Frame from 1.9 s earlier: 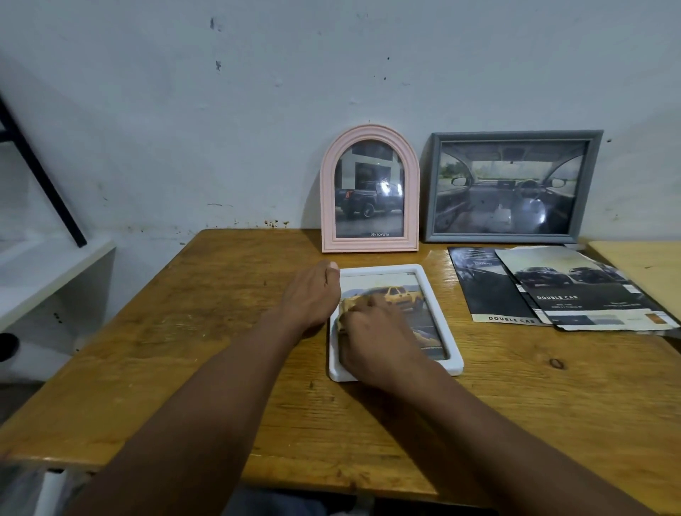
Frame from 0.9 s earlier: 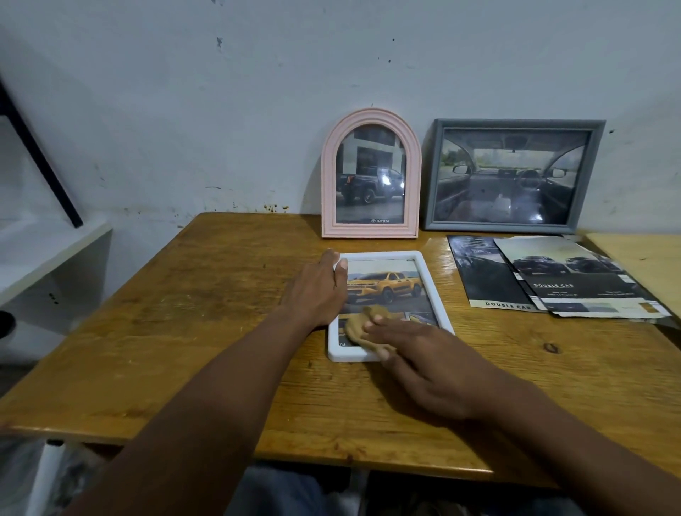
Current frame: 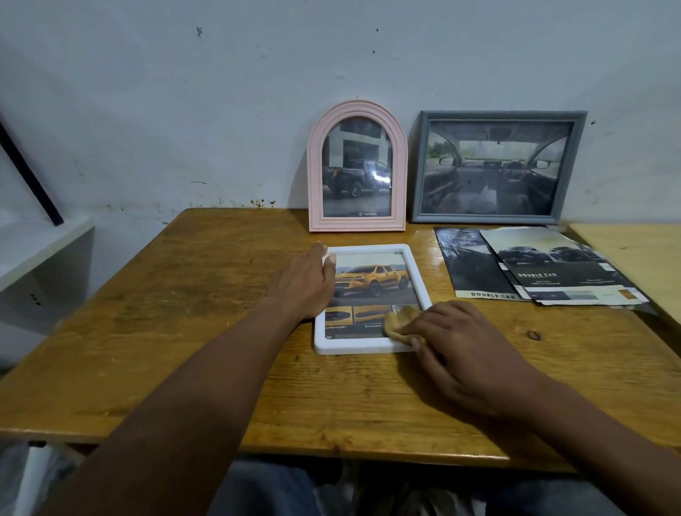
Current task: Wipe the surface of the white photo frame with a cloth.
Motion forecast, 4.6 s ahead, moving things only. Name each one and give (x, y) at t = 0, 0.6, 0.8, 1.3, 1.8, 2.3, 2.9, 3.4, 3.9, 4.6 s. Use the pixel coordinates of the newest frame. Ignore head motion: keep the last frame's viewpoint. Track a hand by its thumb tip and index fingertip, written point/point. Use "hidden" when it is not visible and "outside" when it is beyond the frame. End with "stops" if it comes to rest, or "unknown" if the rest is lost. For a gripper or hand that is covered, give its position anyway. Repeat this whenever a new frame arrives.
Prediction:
tan cloth: (403, 325) (444, 235) (404, 237) (411, 277) (419, 328) (363, 351) (380, 351) (339, 326) (344, 285) hidden
left hand: (334, 256)/(326, 246) (377, 274)/(368, 246) (380, 288)/(371, 261) (368, 276)/(373, 262) (367, 275)/(370, 264) (355, 247)/(369, 266) (374, 340)/(378, 304) (321, 309)/(311, 275) (329, 254)/(307, 238) (309, 247)/(288, 222)
right hand: (413, 343)/(400, 338) (452, 212)/(441, 218) (400, 236)/(405, 239) (395, 267)/(401, 243) (423, 342)/(415, 311) (377, 322)/(359, 302) (390, 278)/(392, 271) (385, 287)/(384, 277) (380, 291)/(382, 268) (334, 271)/(318, 246)

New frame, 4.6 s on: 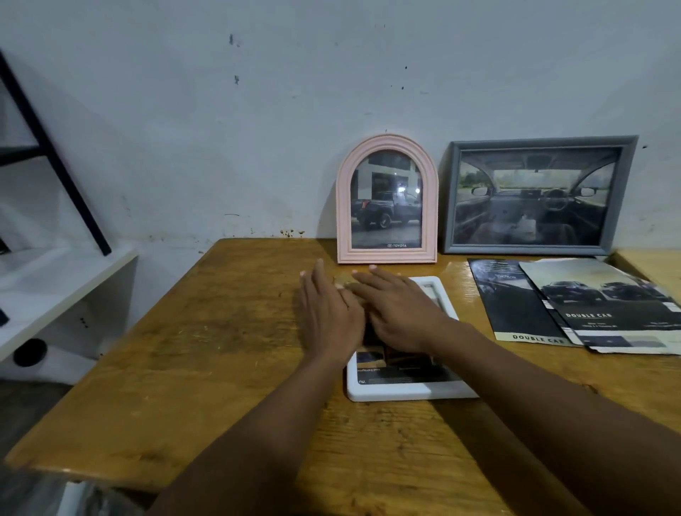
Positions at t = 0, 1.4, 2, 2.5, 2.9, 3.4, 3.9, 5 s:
white photo frame: (406, 336) (403, 335) (408, 323) (330, 269) (283, 228) (259, 193) (278, 201) (278, 202)
tan cloth: hidden (522, 360) (492, 370) stops
left hand: (338, 284)/(317, 258) (363, 306)/(346, 275) (374, 311)/(355, 270) (335, 274)/(272, 214) (278, 230)/(224, 187) (261, 200)/(213, 163) (274, 199)/(239, 172) (369, 256)/(352, 214)
right hand: (363, 309)/(347, 282) (495, 356)/(505, 342) (444, 302)/(457, 287) (369, 276)/(374, 215) (328, 237)/(323, 173) (298, 207)/(292, 152) (307, 217)/(302, 169) (403, 239)/(392, 205)

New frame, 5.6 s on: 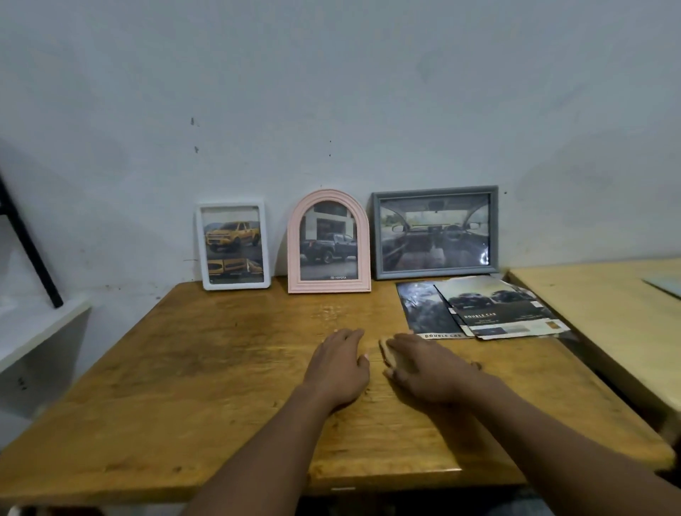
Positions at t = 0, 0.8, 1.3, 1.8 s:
tan cloth: (389, 357) (518, 393) (525, 411) (525, 411)
stack of car brochures: (479, 309) (479, 309) (475, 307) (457, 318)
left hand: (367, 351)/(360, 324) (446, 354)/(439, 319) (441, 328)/(433, 299) (430, 327)/(421, 319)
right hand: (386, 368)/(388, 339) (505, 388)/(490, 368) (511, 311)/(525, 305) (501, 324)/(511, 318)

